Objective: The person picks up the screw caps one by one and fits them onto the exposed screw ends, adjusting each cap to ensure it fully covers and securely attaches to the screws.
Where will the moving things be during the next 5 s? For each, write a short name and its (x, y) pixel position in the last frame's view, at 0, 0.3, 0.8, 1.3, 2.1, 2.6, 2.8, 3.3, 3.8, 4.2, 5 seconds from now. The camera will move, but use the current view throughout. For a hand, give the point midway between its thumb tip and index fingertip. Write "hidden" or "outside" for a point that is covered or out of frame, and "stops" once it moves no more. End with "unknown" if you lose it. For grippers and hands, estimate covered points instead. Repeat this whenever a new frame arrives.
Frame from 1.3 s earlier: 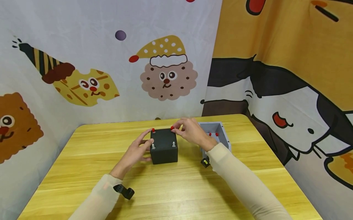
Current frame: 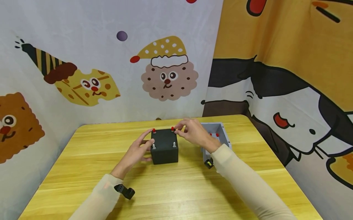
right hand: (175, 132) (176, 132) (180, 132) (183, 134) (192, 134) (200, 135) (202, 134) (208, 133) (208, 135) (208, 132) (212, 135)

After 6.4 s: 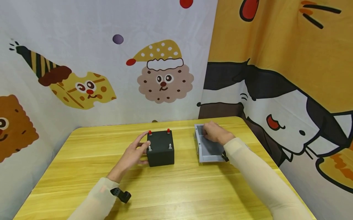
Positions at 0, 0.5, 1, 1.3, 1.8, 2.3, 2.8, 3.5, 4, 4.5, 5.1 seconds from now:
red screw cap: hidden hidden (204, 133) (204, 133) (200, 133) (195, 134) (188, 136) (180, 139) (177, 141) (173, 140) (170, 143)
right hand: (205, 136) (205, 135) (204, 136) (205, 135) (201, 135) (196, 135) (189, 137) (180, 140) (178, 142) (174, 142) (170, 144)

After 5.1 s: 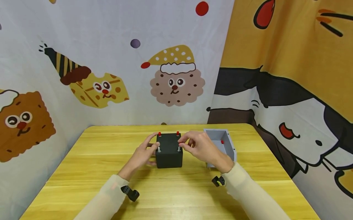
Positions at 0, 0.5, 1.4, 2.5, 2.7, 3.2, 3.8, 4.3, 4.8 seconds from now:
right hand: (180, 145) (179, 147) (178, 150) (179, 150) (179, 150) (179, 150) (179, 149) (184, 149) (191, 145)

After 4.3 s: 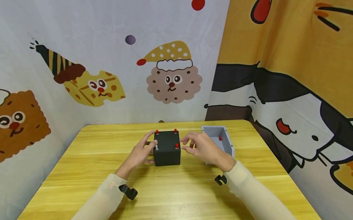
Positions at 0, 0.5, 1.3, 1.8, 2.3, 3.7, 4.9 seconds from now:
right hand: (182, 147) (189, 143) (204, 132) (210, 134) (216, 137) (221, 142) (219, 140)

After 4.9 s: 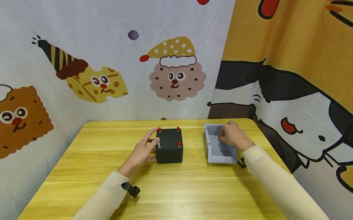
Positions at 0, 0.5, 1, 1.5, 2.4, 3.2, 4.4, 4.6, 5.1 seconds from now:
red screw cap: (220, 136) (219, 132) (217, 127) (209, 128) (197, 136) (192, 137) (173, 138) (170, 140) (163, 141)
right hand: (222, 139) (221, 133) (218, 128) (209, 131) (198, 137) (193, 138) (173, 140) (170, 141) (163, 142)

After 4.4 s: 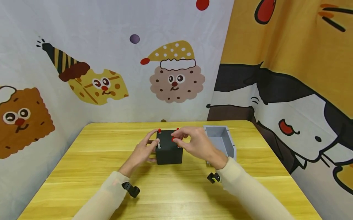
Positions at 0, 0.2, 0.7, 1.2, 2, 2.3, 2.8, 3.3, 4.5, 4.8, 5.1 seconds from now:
red screw cap: (173, 139) (170, 140) (164, 141) (160, 143) stops
right hand: (173, 140) (170, 141) (163, 142) (159, 143) (157, 144) (157, 144) (158, 145) stops

